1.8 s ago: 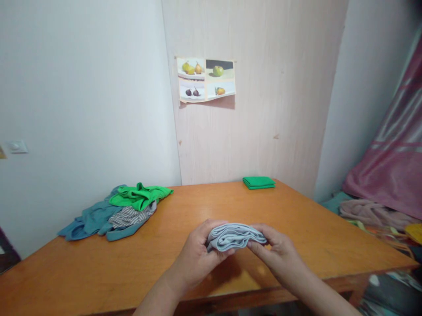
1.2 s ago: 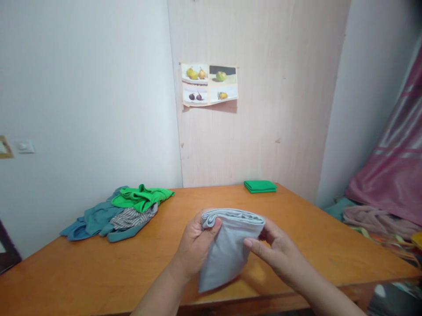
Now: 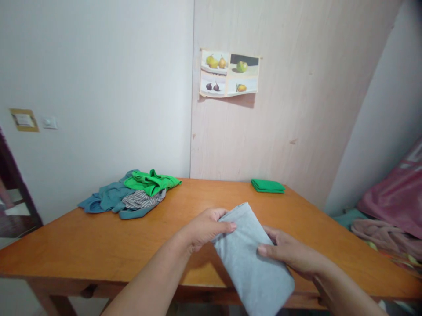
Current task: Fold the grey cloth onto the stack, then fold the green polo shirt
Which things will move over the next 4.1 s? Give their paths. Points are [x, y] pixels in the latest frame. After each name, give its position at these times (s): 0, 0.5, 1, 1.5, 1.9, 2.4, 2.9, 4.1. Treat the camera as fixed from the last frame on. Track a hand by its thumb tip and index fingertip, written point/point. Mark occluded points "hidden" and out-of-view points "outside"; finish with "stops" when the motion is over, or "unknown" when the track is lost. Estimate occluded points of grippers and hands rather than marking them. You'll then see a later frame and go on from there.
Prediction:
folded grey cloth: [253, 258] [262, 235] [259, 236] [257, 236] [247, 220] [265, 239] [278, 214] [269, 177]
left hand: [241, 229]/[241, 227] [223, 203]/[249, 226] [242, 221]/[252, 232] [244, 232]/[246, 233] [246, 228]/[250, 223] [256, 236]/[254, 238] [235, 213]/[231, 214] [236, 224]/[231, 216]
right hand: [261, 253]/[243, 239] [264, 225]/[256, 228] [261, 223]/[253, 223] [260, 225]/[251, 225] [265, 221]/[263, 230] [262, 242]/[261, 235] [281, 218]/[282, 211] [270, 174]/[267, 175]

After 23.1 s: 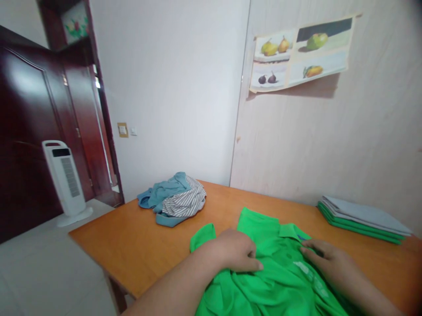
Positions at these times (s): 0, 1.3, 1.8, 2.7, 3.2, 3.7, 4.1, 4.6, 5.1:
green polo shirt: [270, 283] [268, 289] [270, 291] [268, 290] [270, 293] [271, 293] [271, 294] stops
left hand: [262, 270]/[251, 265] [274, 248]/[274, 246] [278, 247]/[277, 246] [280, 249]/[280, 247] [282, 250]/[284, 254] [280, 244]/[279, 248] [280, 246]/[279, 248] [282, 250]/[280, 251] [277, 245]/[277, 246]
right hand: [302, 248]/[299, 247] [297, 236]/[295, 241] [293, 246]/[293, 250] [283, 250]/[286, 254] [287, 249]/[287, 253] [281, 255]/[287, 267] [288, 248]/[290, 255] [285, 248]/[289, 251] [290, 248]/[289, 247]

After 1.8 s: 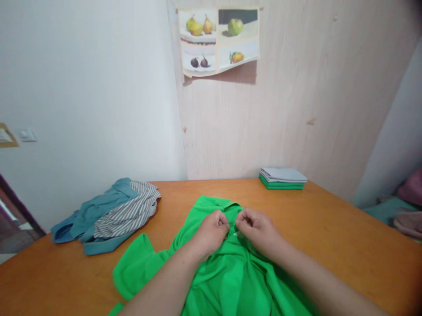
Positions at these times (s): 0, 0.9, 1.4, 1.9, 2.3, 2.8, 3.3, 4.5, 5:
right hand: [239, 221]/[239, 225] [232, 228]/[235, 230] [235, 225]/[236, 229] [231, 233]/[237, 241] [236, 225]/[238, 230] [233, 226]/[236, 227] [237, 224]/[237, 224] [234, 231]/[235, 231] [236, 229]/[235, 231]

